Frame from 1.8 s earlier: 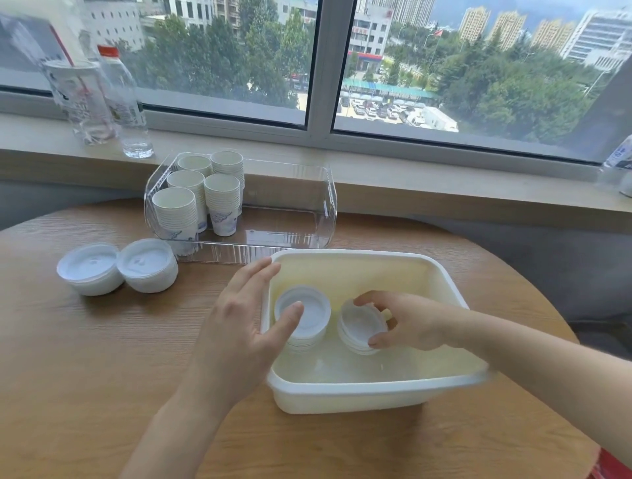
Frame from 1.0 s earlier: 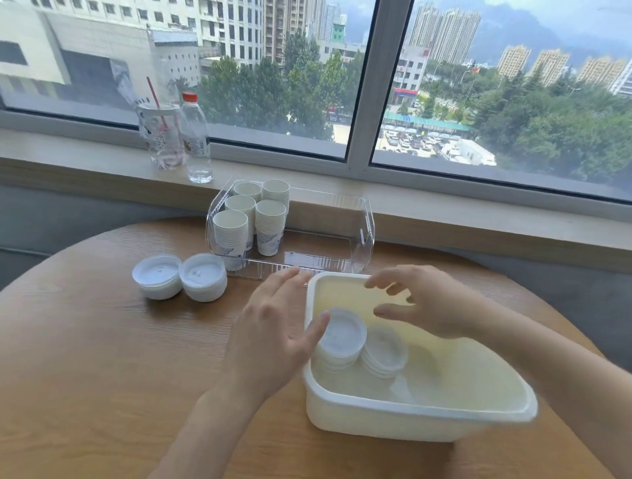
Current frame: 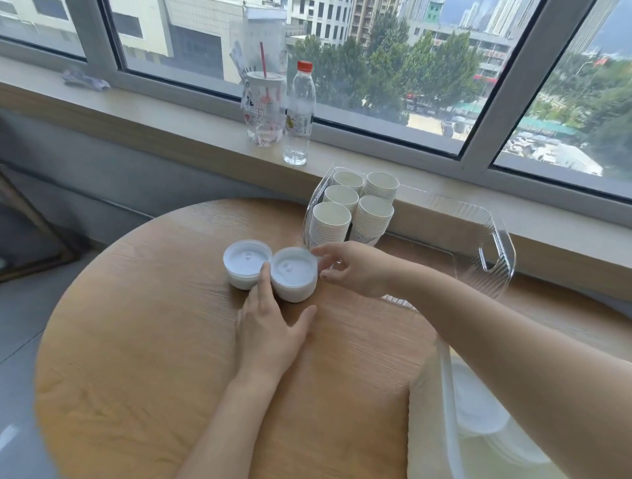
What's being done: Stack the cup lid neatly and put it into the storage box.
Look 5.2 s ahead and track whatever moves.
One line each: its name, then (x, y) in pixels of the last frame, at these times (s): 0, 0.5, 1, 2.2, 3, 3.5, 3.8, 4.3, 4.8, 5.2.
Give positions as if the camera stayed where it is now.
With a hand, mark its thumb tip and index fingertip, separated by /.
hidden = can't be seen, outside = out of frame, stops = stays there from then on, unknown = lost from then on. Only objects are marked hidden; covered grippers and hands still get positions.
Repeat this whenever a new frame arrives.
stack of white cup lids: (294, 273) (306, 277) (333, 268) (601, 473) (527, 476) outside stops
left hand: (313, 308)/(263, 263) (327, 301)/(274, 254) (361, 299)/(300, 236) outside/(618, 405) outside/(564, 423) (551, 467)/(533, 401) (548, 468)/(529, 401) (567, 475)/(531, 399) (389, 357)/(374, 316) (271, 299)/(237, 253)
right hand: (320, 272)/(312, 249) (338, 282)/(326, 271) (376, 261)/(368, 237) outside/(580, 415) outside/(511, 425) outside/(510, 390) outside/(477, 409) outside/(478, 405) (435, 364)/(410, 301) (320, 317)/(308, 278)

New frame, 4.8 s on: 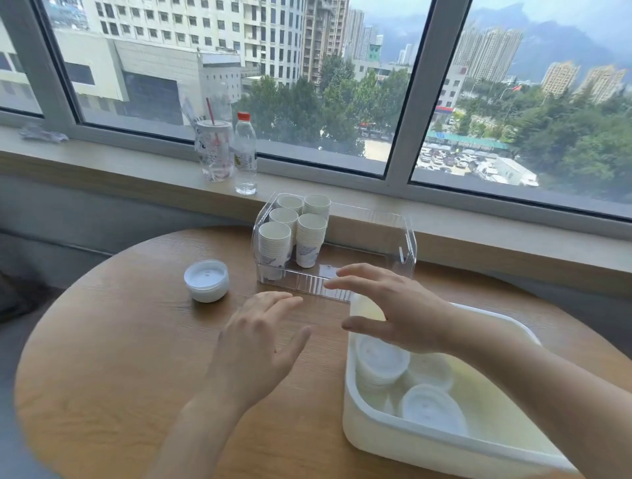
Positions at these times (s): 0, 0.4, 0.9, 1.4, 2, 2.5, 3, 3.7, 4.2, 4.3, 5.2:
stack of white cup lids: (206, 281) (206, 281) (209, 278) (245, 267) (377, 277) (475, 314) (499, 371) (480, 411) (485, 420) stops
left hand: (309, 325)/(301, 300) (226, 304)/(194, 269) (226, 291)/(179, 256) (264, 287)/(224, 241) (390, 315)/(360, 242) (473, 337)/(452, 272) (458, 383)/(454, 322) (448, 406)/(443, 325) (450, 386)/(440, 317) (448, 369)/(435, 315) (465, 423)/(402, 325)
right hand: (339, 323)/(322, 283) (262, 308)/(253, 280) (257, 308)/(250, 280) (272, 289)/(266, 256) (388, 289)/(382, 233) (497, 320)/(471, 277) (510, 382)/(482, 342) (502, 410)/(457, 380) (476, 427)/(442, 372) (470, 396)/(451, 358) (600, 448)/(572, 384)

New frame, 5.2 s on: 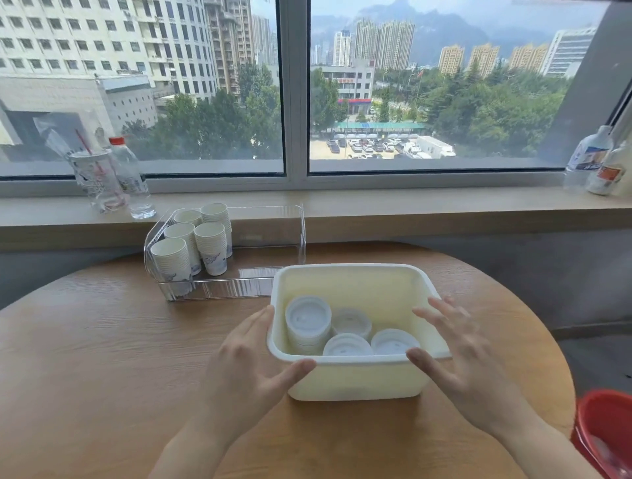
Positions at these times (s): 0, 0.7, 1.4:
stack of white cup lids: (351, 324) (374, 255) (351, 228)
stack of white cup lids: (348, 347) (373, 264) (350, 233)
stack of white cup lids: (395, 344) (405, 263) hidden
cream plastic storage box: (355, 331) (378, 262) (356, 233)
left hand: (311, 362)/(275, 300) (351, 262)/(307, 231) (321, 246)/(302, 217)
right hand: (414, 348)/(411, 309) (404, 266)/(450, 241) (376, 228)/(415, 210)

